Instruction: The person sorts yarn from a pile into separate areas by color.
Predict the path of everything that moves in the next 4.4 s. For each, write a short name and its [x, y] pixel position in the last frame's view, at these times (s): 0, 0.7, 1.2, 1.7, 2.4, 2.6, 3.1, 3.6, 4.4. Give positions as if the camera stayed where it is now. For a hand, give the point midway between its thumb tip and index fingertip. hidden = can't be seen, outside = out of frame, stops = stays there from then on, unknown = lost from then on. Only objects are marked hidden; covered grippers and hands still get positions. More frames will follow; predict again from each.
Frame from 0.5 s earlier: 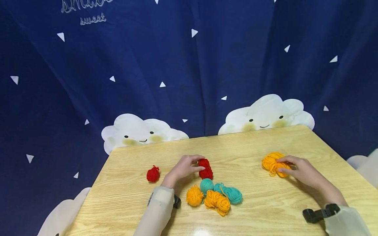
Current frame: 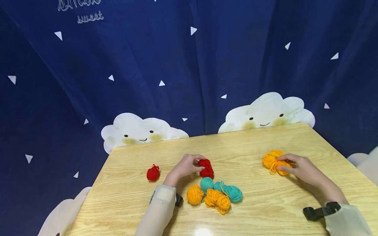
red yarn skein: [207, 168] [211, 171] [209, 169] [208, 166] [200, 165] [197, 165] [188, 164] [177, 160] [162, 159]
left hand: [207, 164] [203, 163] [201, 162] [199, 162] [190, 163] [188, 163] [179, 163] [168, 162] [154, 160]

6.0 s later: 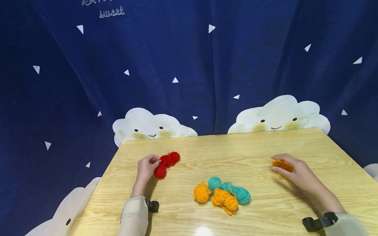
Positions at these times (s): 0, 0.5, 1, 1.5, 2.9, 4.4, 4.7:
loose orange yarn skein: [224, 201] [224, 201] [224, 201] [224, 201] [222, 205] [230, 187] [240, 182]
right hand: [273, 163] [250, 173] [231, 192] [226, 202] [224, 204] [235, 184] [246, 179]

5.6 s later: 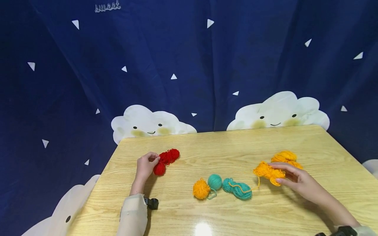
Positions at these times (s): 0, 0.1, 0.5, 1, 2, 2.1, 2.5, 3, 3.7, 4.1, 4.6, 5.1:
loose orange yarn skein: [269, 173] [272, 173] [288, 168] [296, 171] [329, 169] [326, 170] [312, 177] [299, 183] stops
left hand: [161, 158] [162, 157] [161, 158] [160, 158] [161, 158] [161, 158] [161, 158] [161, 158] [160, 156] [165, 148] [190, 156] [209, 168]
right hand: [274, 172] [277, 172] [292, 168] [301, 170] [335, 168] [331, 169] [317, 177] [303, 181] stops

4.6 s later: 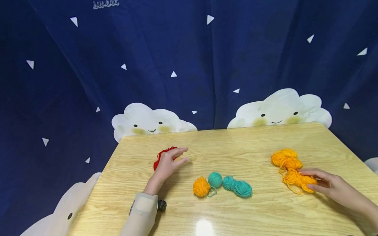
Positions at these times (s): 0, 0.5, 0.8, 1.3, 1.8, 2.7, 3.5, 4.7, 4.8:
round teal yarn ball: [215, 180] [215, 180] [215, 180] [215, 180] [215, 180] [217, 174] [213, 163] [210, 155] [210, 155]
left hand: [190, 154] [209, 166] [216, 173] [221, 180] [221, 180] [221, 172] [216, 160] [213, 151] [214, 152]

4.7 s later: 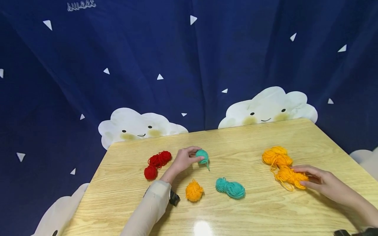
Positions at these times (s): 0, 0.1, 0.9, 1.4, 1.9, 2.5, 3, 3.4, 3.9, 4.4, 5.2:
right hand: [297, 176] [296, 176] [297, 175] [297, 170] [280, 172] [249, 175] [231, 179] [222, 182] [212, 186] [200, 188] [192, 192]

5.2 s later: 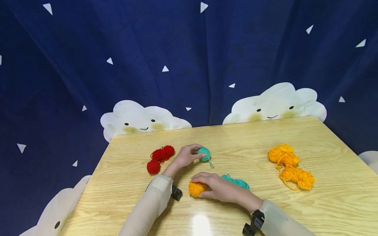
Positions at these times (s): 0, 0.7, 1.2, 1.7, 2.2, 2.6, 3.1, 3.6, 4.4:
small orange yarn ball: [197, 189] [197, 191] [199, 188] [205, 187] [216, 181] [225, 176] [243, 170] [258, 166] [270, 164]
right hand: [196, 188] [195, 192] [199, 186] [206, 185] [216, 180] [226, 174] [243, 167] [256, 164] [268, 164]

